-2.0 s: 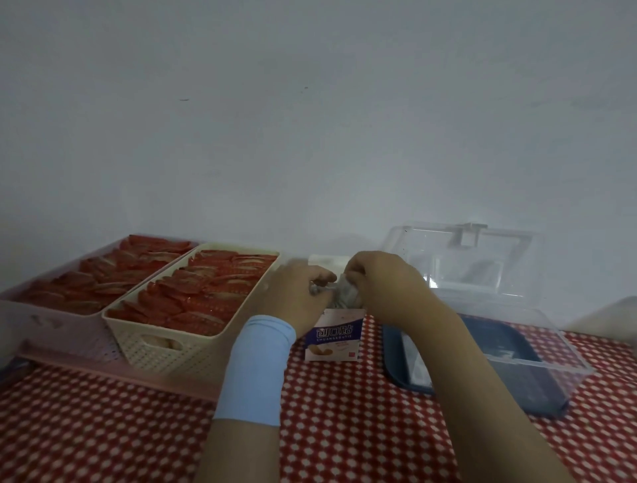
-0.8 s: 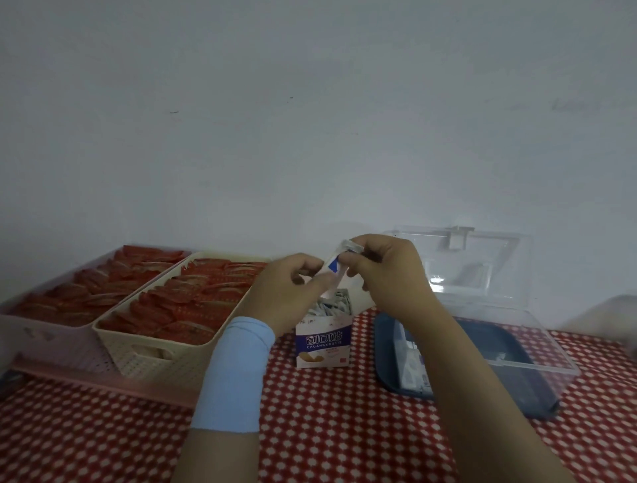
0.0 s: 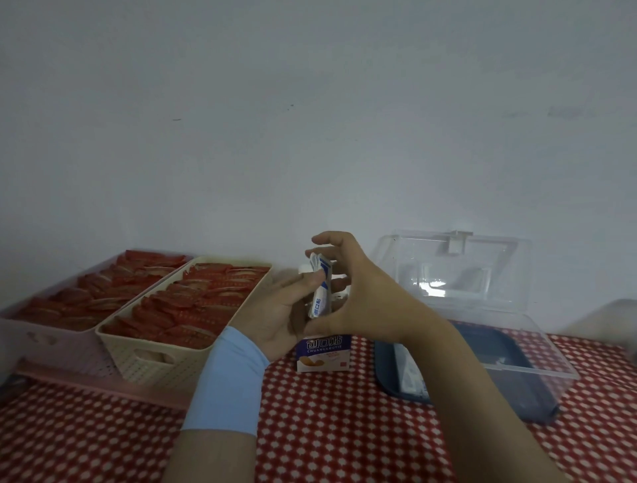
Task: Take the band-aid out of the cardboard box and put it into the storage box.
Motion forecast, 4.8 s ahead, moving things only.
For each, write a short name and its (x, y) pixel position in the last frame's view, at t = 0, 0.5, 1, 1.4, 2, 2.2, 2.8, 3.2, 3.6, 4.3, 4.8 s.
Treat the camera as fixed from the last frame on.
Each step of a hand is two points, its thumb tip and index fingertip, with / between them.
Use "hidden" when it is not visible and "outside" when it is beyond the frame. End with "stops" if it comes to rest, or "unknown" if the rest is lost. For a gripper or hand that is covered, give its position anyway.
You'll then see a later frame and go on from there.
bunch of blue-and-white wrapped band-aids: (320, 287) (323, 302) (336, 311) (380, 294) (480, 321) (483, 355) (472, 379) stops
left hand: (326, 271)/(345, 270) (325, 290)/(344, 285) (340, 297)/(352, 297) (379, 293)/(375, 290) (475, 337)/(458, 332) (490, 407)/(454, 375) (457, 384)/(436, 375) (461, 358)/(456, 345) (318, 289)/(335, 286) (302, 295)/(317, 289) (323, 289)/(325, 281)
right hand: (303, 332)/(311, 239) (334, 270)/(321, 244) (347, 285)/(335, 293) (389, 277)/(382, 275) (485, 317)/(484, 328) (490, 344)/(491, 343) (480, 369)/(487, 369) (487, 318)/(490, 333) (368, 278)/(356, 274) (328, 291)/(321, 287) (338, 281)/(329, 269)

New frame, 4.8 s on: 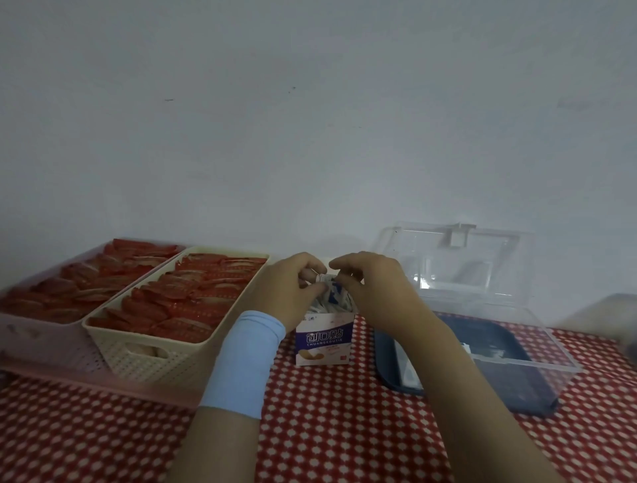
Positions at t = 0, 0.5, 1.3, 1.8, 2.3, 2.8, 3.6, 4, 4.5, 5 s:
bunch of blue-and-white wrapped band-aids: (333, 293) (337, 270) (327, 276) (323, 270) (322, 269) (376, 297) (496, 310) (498, 321) (490, 372) (497, 376)
left hand: (323, 281)/(327, 273) (323, 265)/(322, 259) (325, 255)/(349, 258) (327, 249)/(343, 262) (328, 261)/(335, 274) (386, 287)/(385, 289) (497, 315)/(490, 313) (499, 330)/(467, 329) (484, 400)/(456, 368) (480, 391)/(454, 382)
right hand: (340, 273)/(330, 260) (347, 249)/(339, 248) (336, 244)/(326, 236) (302, 316)/(332, 285) (301, 305)/(333, 286) (387, 277)/(377, 282) (493, 308)/(490, 310) (500, 324)/(503, 327) (496, 350)/(492, 347) (501, 346)/(498, 341)

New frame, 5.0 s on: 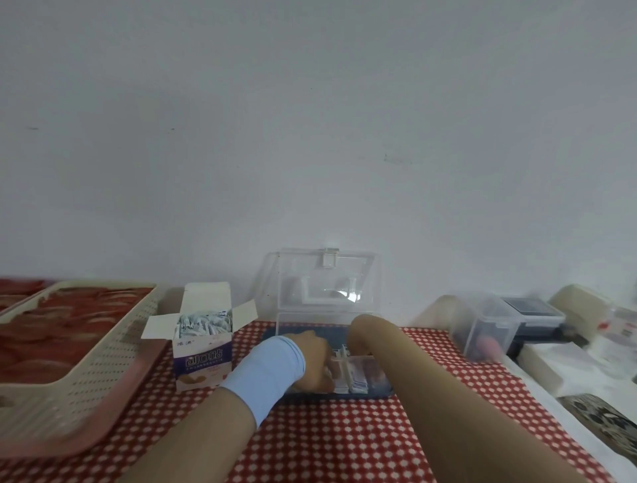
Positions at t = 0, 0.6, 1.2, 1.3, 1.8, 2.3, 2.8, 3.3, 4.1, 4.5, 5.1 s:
bunch of white wrapped band-aids: hidden hidden hidden hidden (192, 315) (189, 299) (169, 297) (170, 297) (195, 293) (193, 299) (177, 293)
left hand: (336, 386)/(321, 382) (201, 290)/(213, 289) (182, 314)/(195, 303) (180, 313)/(195, 303) (183, 307)/(195, 290) (190, 287)/(188, 287) (173, 287)/(186, 289) (182, 289)/(178, 296) (190, 283)/(211, 287) (188, 288)/(208, 285) (180, 286)/(178, 289)
right hand: (358, 346)/(359, 343) (267, 284)/(258, 282) (203, 315)/(207, 315) (198, 310)/(209, 315) (200, 297)/(200, 309) (201, 279)/(198, 280) (200, 274)/(199, 269) (199, 306)/(207, 313) (200, 258)/(185, 245) (192, 276)/(199, 247) (213, 318)/(220, 314)

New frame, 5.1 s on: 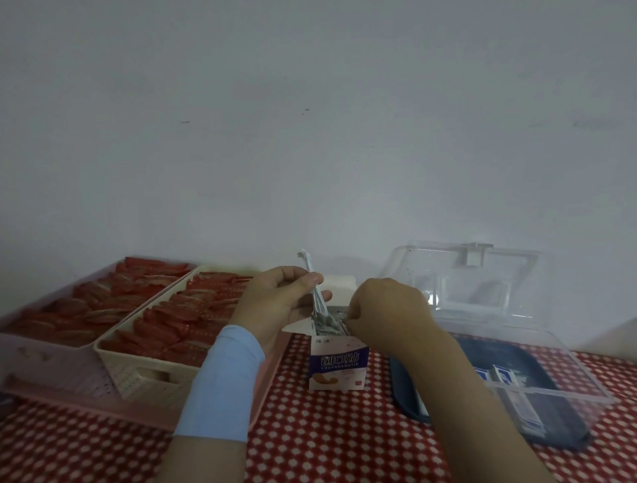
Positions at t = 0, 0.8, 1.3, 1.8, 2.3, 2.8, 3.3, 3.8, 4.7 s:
bunch of white wrapped band-aids: (315, 286) (310, 287) (317, 288) (315, 286) (345, 286) (338, 284) (338, 290) (338, 299) (366, 290)
left hand: (318, 279)/(314, 282) (318, 278)/(310, 281) (322, 279)/(315, 280) (322, 277)/(314, 280) (334, 274)/(352, 275) (332, 268)/(350, 273) (337, 277)/(354, 280) (340, 289)/(360, 288) (367, 275)/(380, 282)
right hand: (346, 316)/(351, 312) (340, 297)/(343, 301) (354, 302)/(350, 306) (356, 285)/(347, 282) (357, 254)/(345, 238) (330, 269)/(345, 256) (316, 343)/(339, 293) (348, 269)/(338, 242) (349, 338)/(374, 298)

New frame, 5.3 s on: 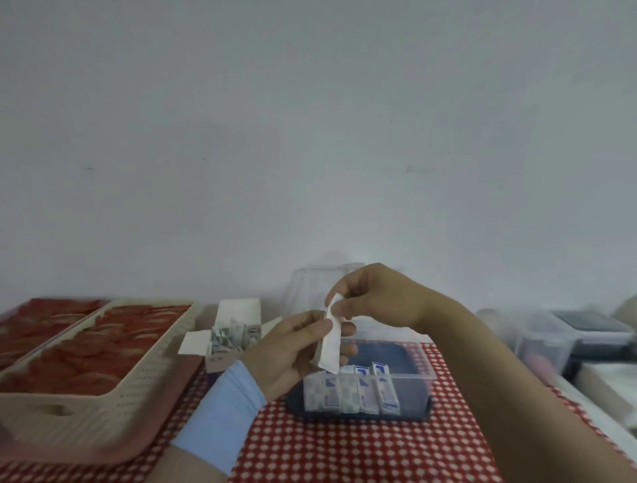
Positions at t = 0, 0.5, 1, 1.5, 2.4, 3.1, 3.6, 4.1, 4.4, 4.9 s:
bunch of white wrapped band-aids: (331, 335) (392, 321) (410, 380) (405, 391) stops
left hand: (330, 323)/(344, 323) (389, 326)/(391, 322) (412, 398)/(385, 400) (394, 414)/(378, 392) (398, 417)/(399, 372) (399, 409)/(386, 391) (304, 312)/(314, 311) (217, 340)/(224, 325) (216, 336)/(220, 317) (237, 304)/(259, 312)
right hand: (337, 307)/(330, 308) (397, 299)/(394, 304) (400, 352)/(397, 347) (393, 362)/(399, 357) (402, 357)/(403, 353) (405, 357)/(398, 363) (385, 306)/(373, 314) (244, 323)/(241, 313) (235, 317)/(237, 322) (243, 304)/(239, 306)

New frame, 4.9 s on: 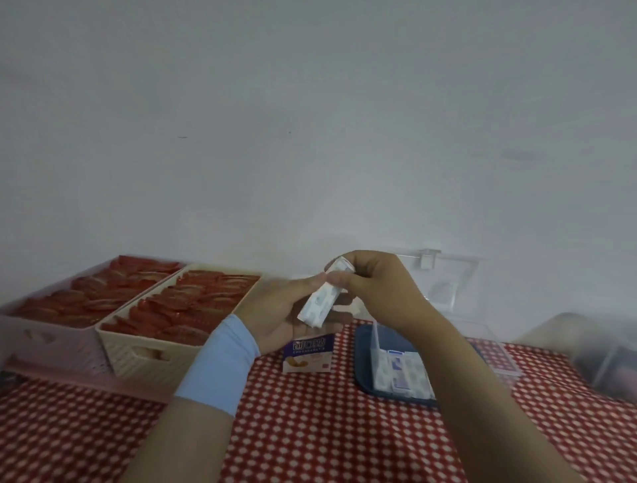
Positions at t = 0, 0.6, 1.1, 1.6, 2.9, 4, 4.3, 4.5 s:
bunch of pale patterned wrapped band-aids: (325, 293) (354, 291) (365, 308) (397, 308) (429, 373) hidden hidden hidden
left hand: (329, 275)/(344, 286) (353, 281)/(371, 284) (372, 303)/(383, 303) (395, 308)/(399, 316) (428, 380)/(400, 376) (299, 302)/(307, 296) (287, 300)/(303, 292) (293, 298)/(302, 292)
right hand: (333, 276)/(328, 278) (341, 346)/(355, 303) (365, 309)/(365, 261) (407, 292)/(404, 296) (423, 350)/(436, 347) (325, 294)/(319, 295) (303, 303)/(302, 309) (310, 295)/(306, 303)

